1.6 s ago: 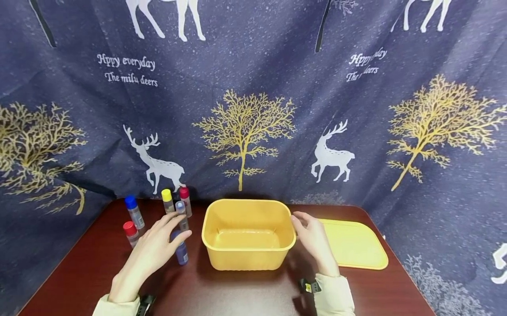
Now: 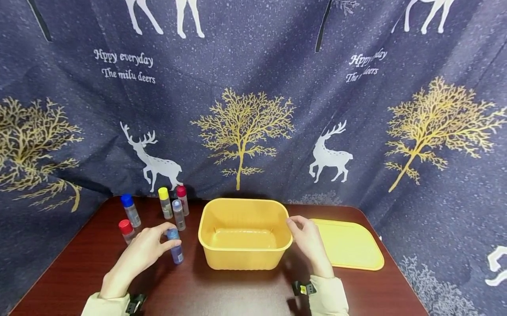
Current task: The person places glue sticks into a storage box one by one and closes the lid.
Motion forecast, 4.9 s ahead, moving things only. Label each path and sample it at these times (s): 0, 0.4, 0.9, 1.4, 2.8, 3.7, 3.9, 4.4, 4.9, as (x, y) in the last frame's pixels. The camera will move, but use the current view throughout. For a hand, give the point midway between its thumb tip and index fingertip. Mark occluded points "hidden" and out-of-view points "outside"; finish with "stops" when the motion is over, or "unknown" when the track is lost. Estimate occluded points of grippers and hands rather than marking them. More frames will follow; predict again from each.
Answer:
light blue glue stick: (175, 247) (178, 244) (178, 241) (178, 241) (184, 230) (198, 220) (203, 218) (215, 219) (222, 219)
left hand: (177, 237) (179, 234) (179, 232) (179, 231) (184, 221) (201, 214) (206, 213) (219, 212) (228, 213)

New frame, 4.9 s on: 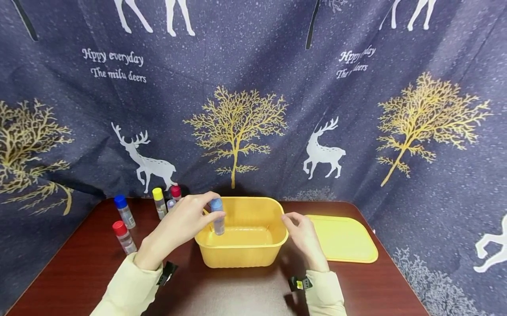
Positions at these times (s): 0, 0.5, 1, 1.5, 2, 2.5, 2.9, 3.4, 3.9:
light blue glue stick: (217, 217) (224, 217) (227, 217) (231, 218) (235, 220) (239, 221) (242, 222) stops
left hand: (223, 211) (227, 211) (231, 210) (235, 212) (241, 212) (246, 213) (249, 216) stops

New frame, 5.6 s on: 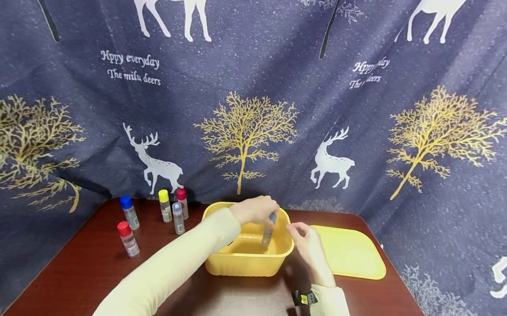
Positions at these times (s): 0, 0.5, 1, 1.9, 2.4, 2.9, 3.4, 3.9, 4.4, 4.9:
left hand: (271, 226) (273, 227) (276, 228) (278, 231) (281, 233) (280, 227) (274, 213) (248, 210) (235, 212) (229, 204)

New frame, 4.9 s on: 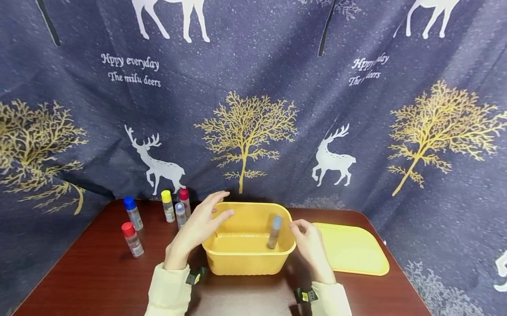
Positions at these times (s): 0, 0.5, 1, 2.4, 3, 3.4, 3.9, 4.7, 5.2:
left hand: (231, 203) (220, 200) (202, 196) (185, 203) (184, 207) (182, 208) (182, 208) (184, 204) (187, 203)

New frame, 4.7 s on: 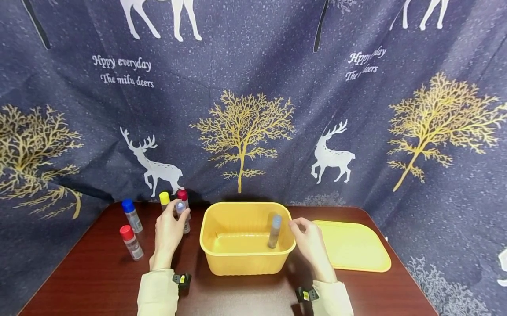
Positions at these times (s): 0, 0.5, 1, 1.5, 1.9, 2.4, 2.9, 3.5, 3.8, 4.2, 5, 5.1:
clear glue stick with translucent cap: (184, 218) (186, 217) (187, 215) (185, 211) (182, 207) (184, 204) (190, 206) (194, 207) (195, 207) (206, 213) (235, 215) (238, 215)
left hand: (181, 206) (184, 205) (185, 203) (184, 199) (182, 195) (183, 192) (191, 194) (194, 195) (197, 197) (209, 198) (246, 202) (250, 204)

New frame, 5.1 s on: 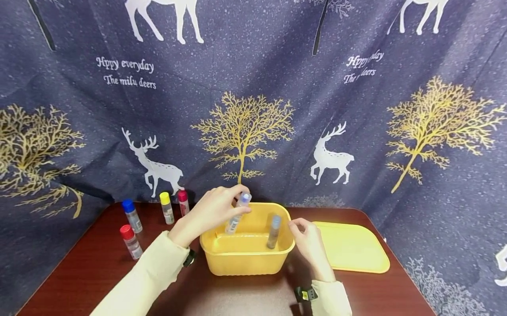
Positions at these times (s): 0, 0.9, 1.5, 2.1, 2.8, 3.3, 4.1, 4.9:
clear glue stick with translucent cap: (238, 214) (253, 218) (257, 222) (261, 229) stops
left hand: (249, 204) (260, 214) (260, 219) (263, 226) (266, 228) (266, 228) (270, 221) (238, 193)

